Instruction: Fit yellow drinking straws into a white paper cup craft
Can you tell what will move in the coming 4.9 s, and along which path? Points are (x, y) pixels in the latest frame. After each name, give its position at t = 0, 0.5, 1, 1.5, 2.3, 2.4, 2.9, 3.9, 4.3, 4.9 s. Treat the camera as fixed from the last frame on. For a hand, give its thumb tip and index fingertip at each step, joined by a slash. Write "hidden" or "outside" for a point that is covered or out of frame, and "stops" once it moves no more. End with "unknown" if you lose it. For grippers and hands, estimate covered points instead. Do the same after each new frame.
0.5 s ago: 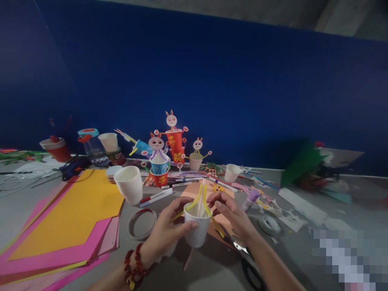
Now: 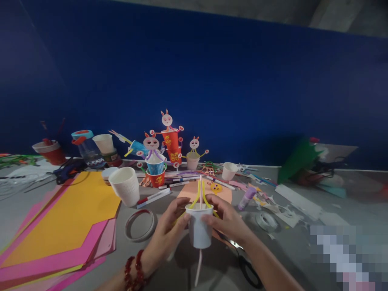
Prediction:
white paper cup with yellow and pink straws: (200, 225) (201, 223) (200, 221) (198, 223) (191, 215) (190, 215) (186, 208) (181, 203) (185, 207) (187, 209)
black-handled scissors: (240, 255) (240, 255) (240, 255) (240, 255) (240, 255) (240, 255) (240, 255) (238, 251) (216, 258) (216, 260)
left hand: (190, 213)/(191, 202) (185, 209)/(183, 218) (182, 207)/(181, 213) (186, 208)/(187, 200) (186, 208)/(185, 198) (185, 207)/(185, 198) (180, 202)/(178, 196) (177, 199)/(176, 195) (179, 201)/(177, 196) (182, 202)/(182, 198)
right hand: (201, 219)/(198, 206) (202, 215)/(201, 198) (200, 218)/(199, 197) (199, 219)/(200, 197) (203, 207)/(206, 211) (202, 208)/(207, 212) (216, 190)/(208, 205) (245, 272)/(247, 265) (219, 280)/(225, 263) (214, 278)/(224, 266)

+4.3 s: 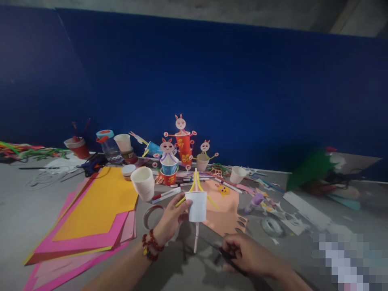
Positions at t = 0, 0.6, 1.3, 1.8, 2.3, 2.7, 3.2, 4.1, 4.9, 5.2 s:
white paper cup with yellow and pink straws: (196, 206) (199, 208) (200, 211) (201, 212) (201, 212) (201, 211) (197, 207) (199, 221) (199, 222) (196, 216)
black-handled scissors: (223, 253) (223, 255) (223, 248) (223, 249) (221, 249) (221, 250) (222, 247) (233, 268) stops
left hand: (192, 201)/(189, 196) (195, 203)/(194, 198) (196, 204)/(194, 200) (198, 206)/(196, 201) (198, 205)/(195, 201) (197, 205)/(195, 201) (194, 201)/(192, 196) (196, 218)/(200, 204) (197, 216)/(202, 201) (192, 210)/(196, 195)
right hand: (225, 272)/(231, 259) (221, 270)/(230, 261) (226, 266)/(236, 256) (223, 266)/(234, 255) (221, 267)/(228, 255) (220, 266)/(231, 256) (232, 256)/(231, 250) (214, 203)/(212, 207) (209, 200)/(207, 204) (212, 202)/(208, 201)

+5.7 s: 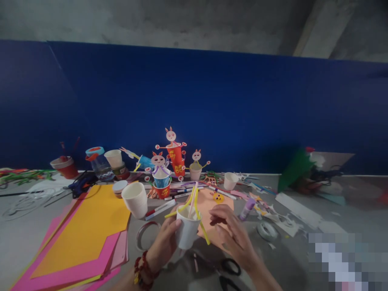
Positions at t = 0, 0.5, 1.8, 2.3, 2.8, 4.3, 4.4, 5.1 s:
white paper cup with yellow and pink straws: (187, 228) (194, 236) (192, 247) (195, 247) (197, 247) (195, 244) (194, 242) (194, 236)
left hand: (182, 219)/(188, 207) (184, 220)/(195, 211) (200, 245)/(205, 252) (199, 246)/(208, 254) (204, 250)/(210, 260) (201, 248)/(211, 249) (200, 247)/(210, 249) (203, 247)/(213, 252)
right hand: (217, 228)/(208, 216) (215, 230)/(214, 226) (210, 250)/(206, 255) (210, 256)/(207, 250) (215, 256)/(208, 257) (216, 252)/(211, 251) (215, 252)/(210, 250) (214, 247)/(211, 246)

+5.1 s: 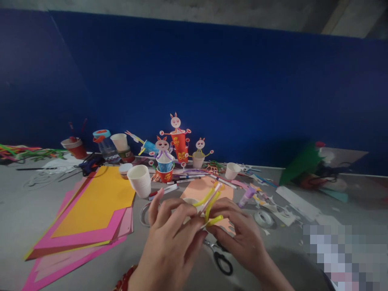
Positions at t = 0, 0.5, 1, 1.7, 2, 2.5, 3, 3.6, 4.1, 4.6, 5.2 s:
white paper cup with yellow and pink straws: (193, 213) (194, 210) (193, 208) (189, 203) (188, 203) (190, 204) (194, 217) (191, 211) (195, 217) stops
left hand: (201, 223)/(210, 228) (198, 222)/(206, 226) (196, 218)/(203, 225) (193, 206)/(196, 210) (191, 205)/(194, 207) (191, 208)/(195, 208) (188, 214)/(181, 179) (195, 218)/(184, 186) (183, 211)/(184, 209) (180, 217)/(186, 201) (184, 216)/(190, 202)
right hand: (211, 224)/(208, 223) (209, 229)/(205, 223) (205, 227)/(204, 221) (195, 207)/(199, 210) (193, 207)/(196, 208) (195, 209)/(195, 205) (207, 210)/(205, 206) (207, 219)/(202, 211) (201, 216)/(196, 214) (201, 216)/(195, 213) (196, 217)/(189, 212)

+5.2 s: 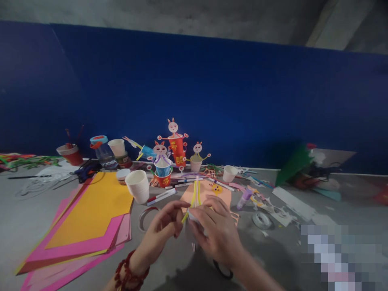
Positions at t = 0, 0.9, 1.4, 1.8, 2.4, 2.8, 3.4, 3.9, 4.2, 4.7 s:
white paper cup with yellow and pink straws: (194, 223) (195, 218) (196, 217) (201, 224) (206, 239) (205, 242) (205, 243) (206, 240) (207, 249) (206, 240)
left hand: (183, 220)/(189, 206) (182, 218)/(192, 215) (181, 221)/(195, 214) (180, 219)/(191, 214) (184, 229)/(197, 224) (187, 231)/(196, 220) (191, 224)/(194, 223) (192, 222)/(196, 217) (197, 227)/(198, 225) (194, 233)/(194, 227)
right hand: (195, 221)/(188, 215) (193, 221)/(188, 224) (193, 223)/(186, 224) (218, 208)/(218, 189) (200, 226)/(195, 215) (201, 223)/(198, 215) (198, 222)/(195, 214) (196, 218)/(196, 214) (197, 220)/(198, 215) (223, 199)/(212, 203)

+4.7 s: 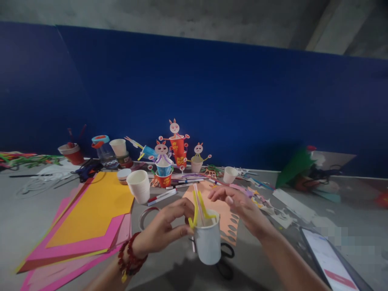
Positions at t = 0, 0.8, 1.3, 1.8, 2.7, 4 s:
white paper cup with yellow and pink straws: (207, 240) (207, 246) (205, 241) (199, 221) (192, 218) (199, 228)
left hand: (195, 232)/(196, 227) (194, 234)/(194, 232) (194, 227)/(195, 228) (193, 227)/(192, 194) (186, 222)/(186, 198) (196, 234)/(197, 207)
right hand: (224, 199)/(213, 203) (218, 241)/(208, 215) (215, 237)/(207, 213) (205, 225)/(208, 206) (221, 214)/(215, 212) (200, 206)/(197, 206)

